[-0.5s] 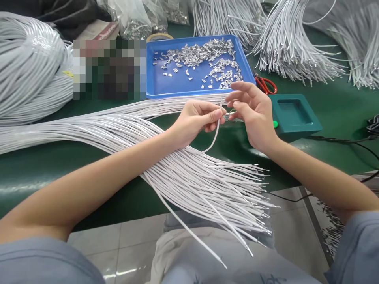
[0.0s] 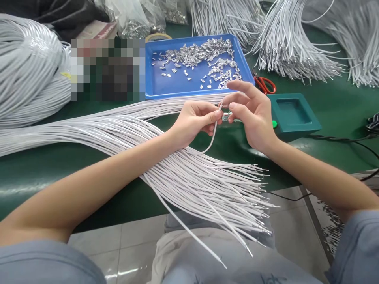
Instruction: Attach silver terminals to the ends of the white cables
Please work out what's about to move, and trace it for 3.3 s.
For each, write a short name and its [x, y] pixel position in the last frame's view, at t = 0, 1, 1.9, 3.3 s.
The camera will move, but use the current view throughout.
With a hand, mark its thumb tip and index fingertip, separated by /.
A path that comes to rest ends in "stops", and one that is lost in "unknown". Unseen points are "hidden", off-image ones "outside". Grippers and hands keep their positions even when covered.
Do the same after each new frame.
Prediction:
left hand: [231, 113]/[223, 119] [227, 119]/[228, 127] [239, 103]/[228, 120] [222, 124]/[221, 115]
right hand: [226, 102]/[223, 88] [229, 111]/[229, 103] [232, 104]/[224, 96] [238, 121]/[240, 119]

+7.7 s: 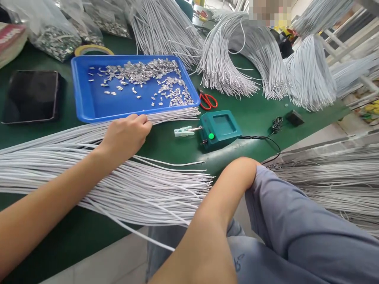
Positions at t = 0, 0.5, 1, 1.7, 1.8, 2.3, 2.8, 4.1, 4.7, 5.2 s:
white cable: hidden [180, 149] [156, 207] [46, 110] [59, 106] [83, 107] [94, 87] [80, 116] [93, 98] [96, 105]
left hand: [147, 127]/[145, 131] [175, 152]/[178, 151] [177, 196]/[183, 199] unknown

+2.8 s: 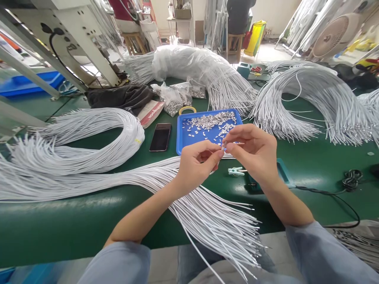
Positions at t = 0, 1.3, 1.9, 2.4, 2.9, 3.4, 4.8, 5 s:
white cable: [218, 160] [209, 171] [217, 165] [216, 167] [214, 167] [214, 167] [210, 168] [208, 167]
left hand: [230, 153]/[223, 158] [227, 152]/[224, 163] [233, 155]/[225, 160] [227, 151]/[223, 158] [228, 151]/[224, 156] [231, 155]/[225, 153] [222, 146]/[218, 150] [221, 145]/[218, 151]
right hand: [226, 146]/[228, 136] [226, 147]/[224, 133] [222, 149]/[228, 136] [227, 143]/[231, 140] [228, 146]/[226, 143] [223, 147]/[225, 141] [221, 143]/[212, 140] [221, 142]/[214, 144]

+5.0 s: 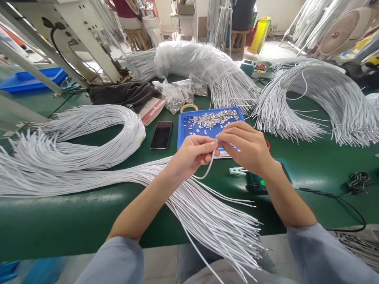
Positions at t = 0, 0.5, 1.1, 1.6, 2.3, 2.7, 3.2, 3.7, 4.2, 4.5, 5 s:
white cable: [210, 166] [217, 147] [232, 159] [231, 187] [232, 186] [232, 186] [231, 189] [245, 204] hidden hidden hidden
white cable: hidden hidden hidden hidden hidden hidden hidden hidden hidden [215, 156] [206, 156]
left hand: [223, 144]/[220, 149] [215, 145]/[219, 149] [234, 167]/[236, 156] [237, 177]/[234, 167] [235, 173]/[234, 166] [235, 174]/[234, 167] [236, 178]/[236, 166] [246, 206]/[242, 201] [242, 209]/[239, 211] [208, 163]/[209, 162] [195, 159]/[198, 158]
right hand: [223, 141]/[216, 142] [219, 146]/[223, 153] [235, 158]/[233, 154] [243, 172]/[241, 167] [245, 171]/[247, 172] [244, 169]/[245, 166] unknown

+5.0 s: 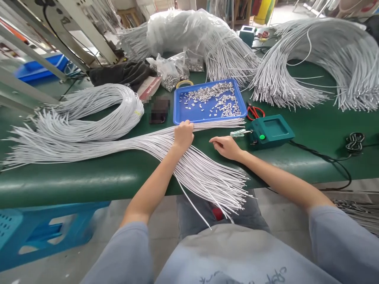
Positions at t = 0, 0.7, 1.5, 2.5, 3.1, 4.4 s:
white cable: [198, 128] [223, 156] [216, 149] stops
left hand: [187, 130]/[192, 130] [229, 155]/[227, 159] [223, 140]/[219, 142] [226, 146]/[221, 145] [224, 138]/[223, 140] [223, 138]/[223, 140]
right hand: [215, 143]/[208, 143] [216, 140]/[210, 139] [219, 135]/[217, 127] [219, 133]/[222, 127] [220, 135]/[223, 130] [220, 134]/[222, 126]

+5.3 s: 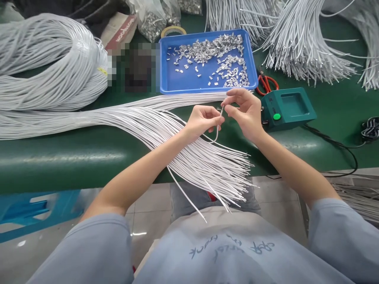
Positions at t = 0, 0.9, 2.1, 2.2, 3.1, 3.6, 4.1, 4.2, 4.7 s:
white cable: [217, 133] [219, 132] [218, 131] [218, 133] [212, 126] [211, 131] stops
left hand: [232, 120]/[221, 122] [232, 122]/[224, 121] [231, 115]/[223, 119] [230, 115]/[223, 119] [217, 112]/[220, 118] [222, 112]/[218, 116] [221, 115]/[215, 122] [221, 116]/[216, 121] [216, 114]/[219, 117]
right hand: [221, 107]/[226, 96] [222, 110]/[230, 103] [224, 106]/[224, 100] [222, 109]/[224, 100] [222, 114]/[218, 103] [223, 110]/[216, 105] [220, 111]/[218, 116] [220, 111]/[219, 117] [221, 110]/[225, 117]

